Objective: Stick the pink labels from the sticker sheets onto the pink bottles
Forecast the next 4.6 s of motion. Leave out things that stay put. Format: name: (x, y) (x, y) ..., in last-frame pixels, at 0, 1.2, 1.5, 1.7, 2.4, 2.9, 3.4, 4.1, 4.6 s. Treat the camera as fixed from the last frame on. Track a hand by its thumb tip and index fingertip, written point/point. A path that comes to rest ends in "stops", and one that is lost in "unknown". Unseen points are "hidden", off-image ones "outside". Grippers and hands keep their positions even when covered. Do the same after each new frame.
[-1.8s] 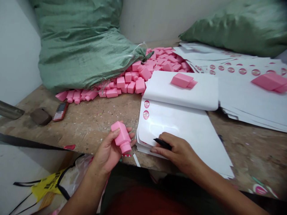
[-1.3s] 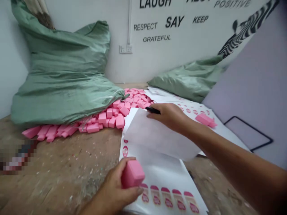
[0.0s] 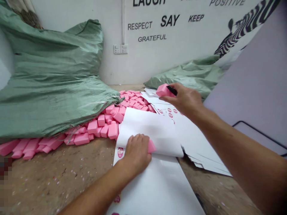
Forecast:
black tweezers: (172, 90) outside outside outside outside outside outside outside outside
pink bottle: (151, 146) outside (140, 214) (138, 213) (135, 209) (135, 208) (137, 210) outside outside
pink bottle: (165, 91) (156, 125) stops
left hand: (147, 152)/(149, 143) (140, 205)/(141, 194) (142, 203)/(138, 186) (142, 202)/(138, 186) (137, 197)/(136, 185) (136, 196)/(135, 184) (139, 202)/(136, 185) outside/(155, 209) outside/(155, 209)
right hand: (159, 98)/(166, 89) outside outside outside outside outside outside outside outside

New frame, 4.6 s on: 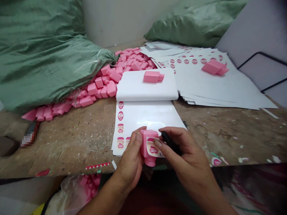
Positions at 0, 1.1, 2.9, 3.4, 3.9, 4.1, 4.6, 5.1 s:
black tweezers: (170, 142) (183, 142) hidden hidden (184, 142) (186, 141) (156, 142) (156, 141)
pink bottle: hidden hidden hidden hidden (89, 135) (90, 133) (127, 130) (126, 130)
left hand: (139, 130)/(147, 127) (156, 148)/(146, 130) (57, 102)/(54, 100) (84, 89)/(81, 87) (87, 116)/(82, 113) (91, 137)/(86, 129) (130, 131)/(124, 123) (129, 127)/(125, 121)
right hand: (157, 140)/(158, 133) (166, 137)/(166, 134) unknown

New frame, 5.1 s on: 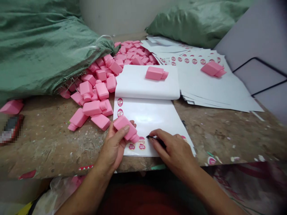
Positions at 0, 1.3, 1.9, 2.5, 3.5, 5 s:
black tweezers: (157, 140) (163, 178) (182, 145) (170, 149) (167, 148) (185, 144)
pink bottle: (126, 128) (126, 127) (143, 145) (148, 149) (147, 151) (146, 151)
pink label: (142, 143) (138, 165) (162, 149) (152, 153) (150, 153) (147, 149)
left hand: (130, 125)/(124, 118) (126, 120)/(125, 117) (134, 128)/(139, 124) (133, 130)/(145, 127) (146, 138)/(145, 129) (154, 149)/(143, 129)
right hand: (153, 137)/(150, 137) (151, 173)/(141, 162) (161, 146)/(166, 147) (156, 145)/(159, 141) (154, 144)/(156, 142) (166, 142)/(164, 136)

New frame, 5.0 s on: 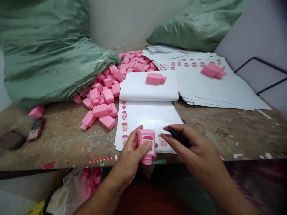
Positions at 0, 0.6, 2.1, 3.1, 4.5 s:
black tweezers: (178, 136) (166, 134) (147, 137) (145, 162) (158, 139)
pink bottle: (147, 145) (133, 151) hidden hidden hidden
pink bottle: (108, 122) (108, 122) (120, 125) (120, 124) (143, 141)
pink label: (148, 144) (134, 150) hidden hidden hidden
pink label: (135, 142) (135, 142) (135, 142) (128, 158) (146, 145)
left hand: (152, 141)/(144, 127) (139, 170)/(133, 135) (122, 122)/(122, 118) (122, 122)/(120, 117) (139, 131)/(144, 127)
right hand: (162, 135)/(161, 131) (153, 134)/(153, 133) (143, 134)/(142, 136) (136, 162)/(130, 154) (149, 137)/(150, 133)

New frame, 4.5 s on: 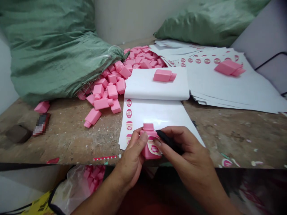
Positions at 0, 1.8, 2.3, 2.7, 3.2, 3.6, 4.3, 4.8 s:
black tweezers: (169, 141) hidden (146, 136) (144, 135) (144, 136) (147, 151) (168, 137) (167, 138)
pink bottle: (92, 118) (91, 116) (121, 121) (122, 121) (123, 121) (123, 121) (146, 141) (147, 143)
pink label: (129, 139) (129, 139) (129, 139) (129, 139) (129, 139) (131, 150) (152, 143) (151, 143)
left hand: (147, 131)/(152, 127) (96, 119)/(90, 111) (122, 114)/(124, 113) (125, 115)/(126, 113) (123, 115)/(126, 113) (126, 117)/(127, 114) (130, 125)/(147, 123) (133, 126)/(147, 125)

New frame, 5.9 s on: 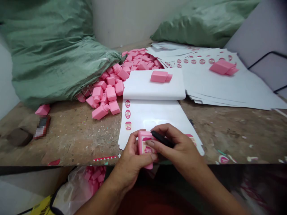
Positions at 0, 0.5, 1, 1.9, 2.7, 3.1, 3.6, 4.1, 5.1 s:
black tweezers: (162, 139) (165, 136) (163, 130) (150, 127) (142, 124) (141, 123) (142, 124) (139, 135) (142, 126)
pink bottle: (147, 148) (105, 165) hidden hidden hidden hidden hidden hidden hidden
pink bottle: (100, 112) (100, 112) (102, 111) (116, 117) (121, 116) stops
pink label: (148, 146) (105, 169) hidden hidden hidden hidden hidden hidden hidden
left hand: (158, 154)/(147, 133) (105, 151)/(112, 147) (103, 115)/(101, 106) (117, 108)/(119, 106) (125, 107)/(126, 107) (125, 108)/(126, 107) (124, 107)/(126, 108) (122, 106)/(124, 107) (122, 106)/(124, 108)
right hand: (151, 137)/(153, 136) (151, 135)/(154, 137) (153, 131)/(153, 132) (145, 126)/(143, 126) (137, 123)/(138, 124) (136, 121)/(137, 124) (137, 122)/(138, 123) (134, 132)/(133, 123) (135, 125)/(135, 122)

